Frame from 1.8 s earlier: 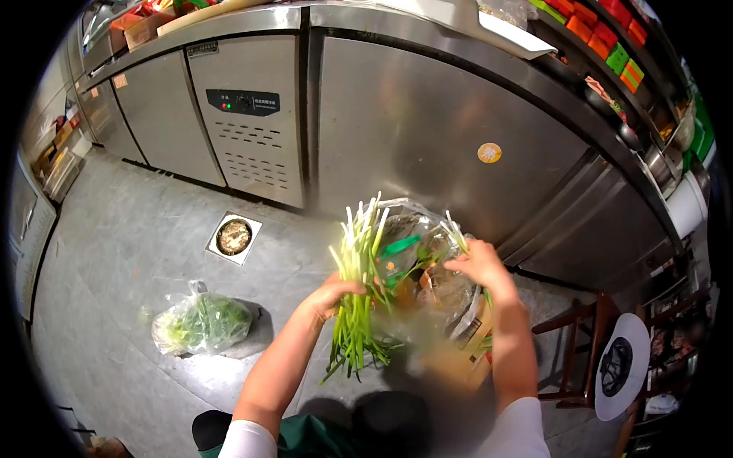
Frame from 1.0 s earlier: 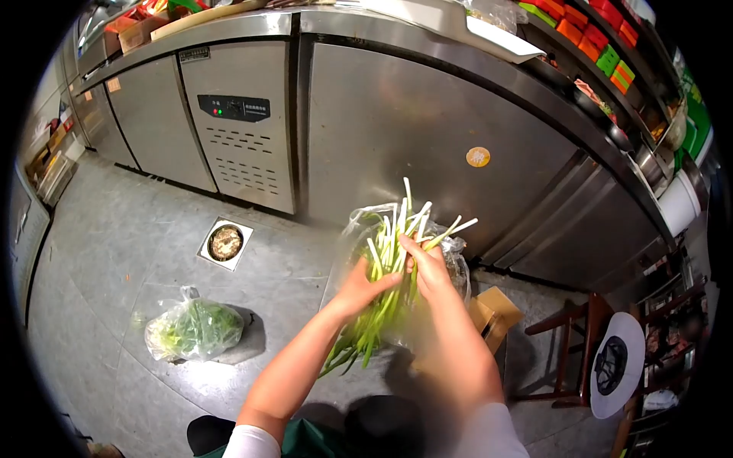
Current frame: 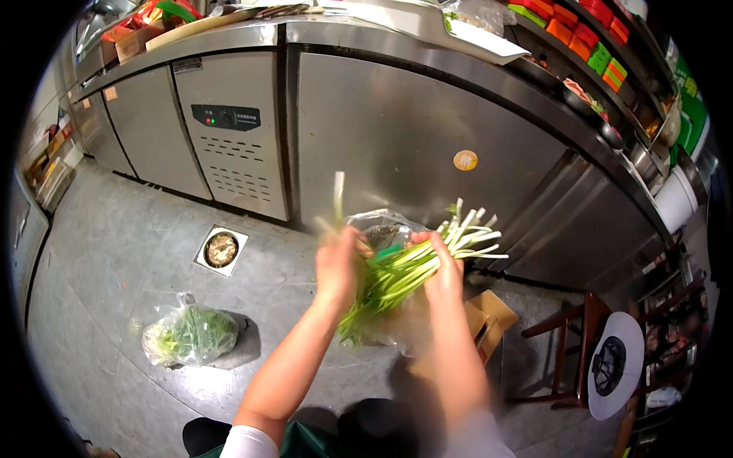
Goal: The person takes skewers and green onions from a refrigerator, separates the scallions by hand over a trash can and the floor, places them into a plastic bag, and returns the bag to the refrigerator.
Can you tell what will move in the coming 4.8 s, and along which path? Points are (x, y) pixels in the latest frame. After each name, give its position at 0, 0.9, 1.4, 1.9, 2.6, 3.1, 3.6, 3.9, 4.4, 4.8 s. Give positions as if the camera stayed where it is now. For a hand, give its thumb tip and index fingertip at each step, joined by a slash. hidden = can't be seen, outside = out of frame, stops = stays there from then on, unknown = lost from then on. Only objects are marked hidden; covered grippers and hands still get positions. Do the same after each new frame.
bunch of trimmed green onions: (412, 267) (444, 272) (469, 263) (542, 238) (519, 228) (523, 233) (532, 229) (546, 229) (458, 215) (393, 218)
left hand: (348, 228)/(355, 234) (338, 198)/(346, 204) (400, 252)/(406, 242) (389, 279)/(392, 240) (449, 206)/(446, 207) (390, 231)/(385, 217) (423, 256)/(431, 235) (354, 262)/(364, 237) (483, 254)/(458, 168) (405, 238)/(398, 203)
right hand: (436, 234)/(435, 228) (475, 227)/(473, 223) (484, 219)/(491, 213) (564, 185)/(561, 180) (512, 195)/(514, 189) (539, 179)/(543, 180) (562, 166)/(565, 170) (579, 166)/(581, 170) (461, 155)/(466, 148) (446, 160)/(484, 106)

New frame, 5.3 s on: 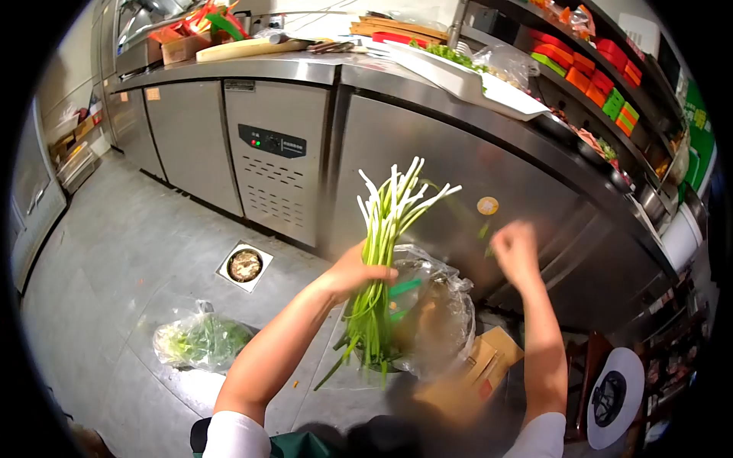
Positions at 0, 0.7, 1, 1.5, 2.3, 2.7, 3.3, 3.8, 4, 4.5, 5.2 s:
bunch of trimmed green onions: (374, 269) (376, 270) (326, 271) (264, 266) (276, 279) (266, 285) (271, 284) (245, 290) (247, 288) (253, 287) (254, 285)
left hand: (395, 275)/(394, 252) (398, 277)/(390, 243) (322, 247)/(328, 237) (242, 248)/(256, 221) (252, 260)/(256, 238) (231, 260)/(236, 236) (244, 255)/(248, 239) (205, 259)/(209, 244) (211, 263)/(214, 243) (221, 261)/(225, 243) (233, 267)/(237, 253)
right hand: (498, 248)/(501, 245) (388, 257)/(389, 256) (473, 223)/(472, 222) (338, 284)/(333, 281) (379, 237)/(373, 231) (434, 292)/(431, 287) (342, 300)/(335, 289) (410, 293)/(416, 286) (354, 294)/(354, 291) (326, 306)/(331, 303) (375, 288)/(374, 281)

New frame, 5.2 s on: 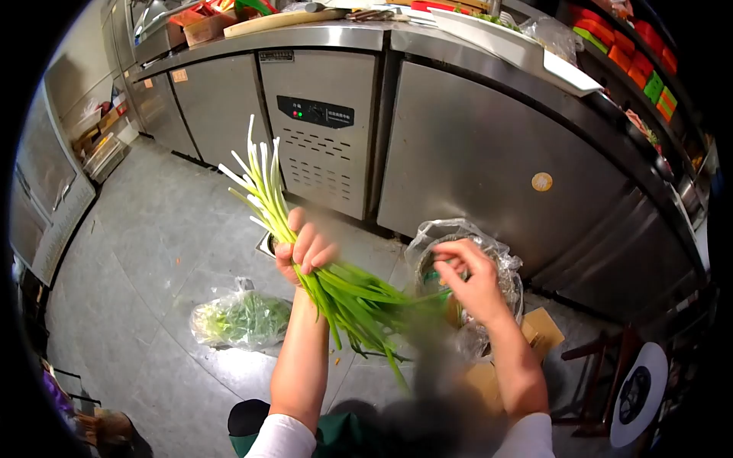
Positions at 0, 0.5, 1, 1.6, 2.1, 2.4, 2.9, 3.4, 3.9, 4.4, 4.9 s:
bunch of trimmed green onions: (312, 266) (342, 274) (342, 276) (329, 262) (339, 263) (332, 251) (328, 244) (307, 239) (297, 238) (307, 241) (317, 259)
left hand: (288, 247)/(291, 231) (307, 266)/(311, 247) (275, 234)/(279, 216) (264, 216)/(264, 222) (280, 213)/(280, 220) (275, 213)/(278, 215) (269, 212)/(273, 212) (254, 208)/(258, 207) (238, 220)/(243, 208) (244, 220)/(248, 213) (249, 212)/(249, 211)
right hand: (441, 267)/(439, 259) (398, 285)/(405, 284) (478, 262)/(474, 251) (478, 273)/(470, 273) (416, 282)/(405, 269) (468, 283)/(474, 284) (435, 284)/(418, 284) (424, 323)/(413, 325) (487, 267)/(489, 253) (389, 265)/(381, 263) (396, 273)/(391, 277)

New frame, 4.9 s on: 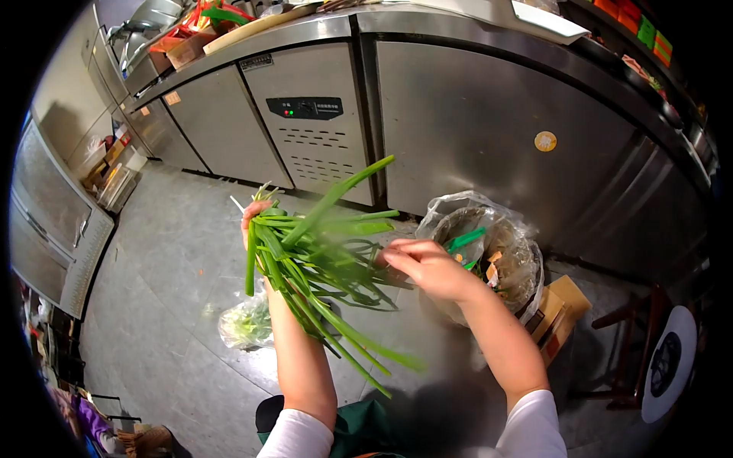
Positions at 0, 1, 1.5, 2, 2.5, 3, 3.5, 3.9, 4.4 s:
bunch of trimmed green onions: (298, 250) (306, 255) (277, 244) (302, 316) (332, 384) (356, 387) stops
clear plastic bag of green onions: (254, 323) (254, 323) (254, 323) (254, 323) (254, 323) (254, 323) (255, 314) (270, 325) (268, 324)
left hand: (243, 214)/(243, 214) (264, 209)/(263, 212) (284, 211)/(285, 205) (323, 321)/(323, 309) (345, 373)/(338, 361) (381, 379)/(375, 357) (264, 307)/(259, 310) (289, 352)/(286, 353) (285, 336)/(286, 331)
right hand: (389, 254)/(386, 259) (384, 303)/(380, 293) (491, 258)/(491, 243) (421, 366)/(420, 361) (405, 387)/(403, 384) (470, 266)/(467, 248) (310, 304)/(303, 294) (309, 329)/(309, 323) (300, 342)/(302, 337)

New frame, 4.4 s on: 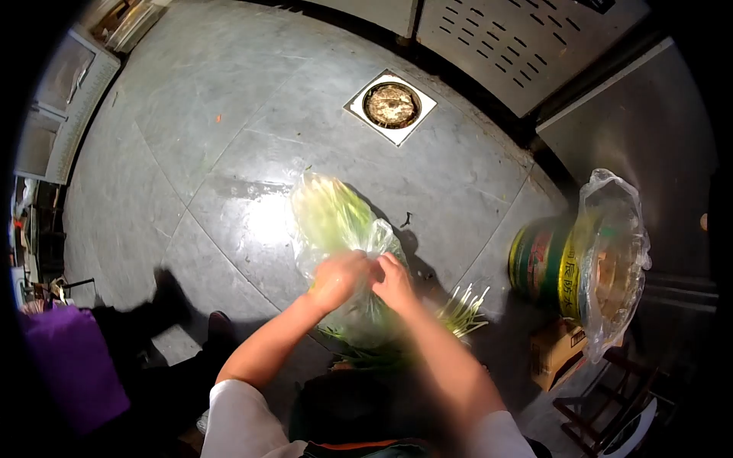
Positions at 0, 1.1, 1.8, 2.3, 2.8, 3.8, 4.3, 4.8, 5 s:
clear plastic bag of green onions: (346, 254) (419, 251) (440, 253) (437, 267) (409, 216) (371, 236) (371, 246) stops
left hand: (360, 271)/(365, 264) (438, 264)/(440, 259) (453, 249)/(456, 230) (430, 218)/(432, 213) (388, 230)/(394, 204) (305, 311)/(308, 287) (305, 308)/(302, 301) (314, 324)/(315, 312) (315, 311)/(316, 298)
right hand: (372, 276)/(378, 270) (468, 256)/(471, 252) (522, 244)/(501, 240) (488, 279)/(491, 270) (486, 251)/(486, 240) (357, 257)/(348, 251) (353, 269)/(336, 261) (364, 263)/(354, 255) (372, 261)/(357, 248)

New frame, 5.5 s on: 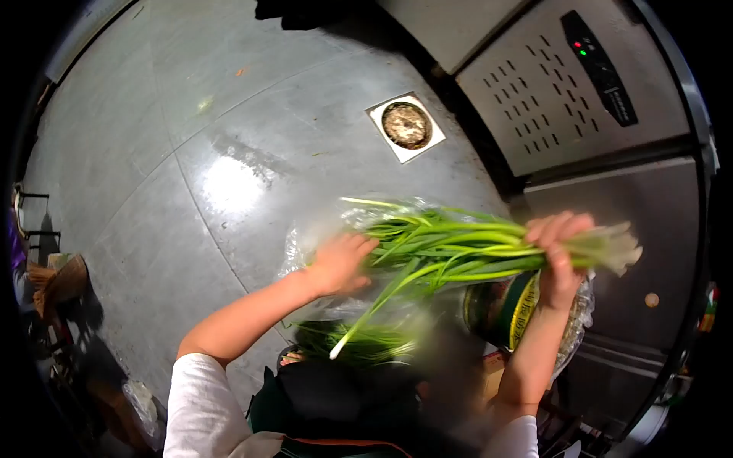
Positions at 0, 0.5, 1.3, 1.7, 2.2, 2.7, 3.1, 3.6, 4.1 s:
clear plastic bag of green onions: (361, 258) (383, 252) stops
thick bunch of long green onions: (487, 246) (513, 270) (478, 348) (376, 347) (373, 334) stops
single green onion stalk: hidden hidden hidden hidden (292, 313) (277, 324) (284, 324) (338, 345) hidden
left hand: (364, 279)/(376, 243) (430, 311)/(455, 215) (445, 364)/(453, 308) (349, 350)/(334, 326) (286, 325)/(284, 309) (278, 316)/(280, 294) (260, 344)/(266, 333) (308, 350)/(321, 340) (311, 336)/(319, 329)
right hand: (548, 245)/(558, 236) (587, 257)/(592, 253) (540, 328)/(543, 314) (417, 339)/(417, 337) (429, 333)/(440, 343) (363, 343)/(358, 336) (360, 342)/(359, 330) (374, 347)/(373, 336) (360, 348)/(355, 340)

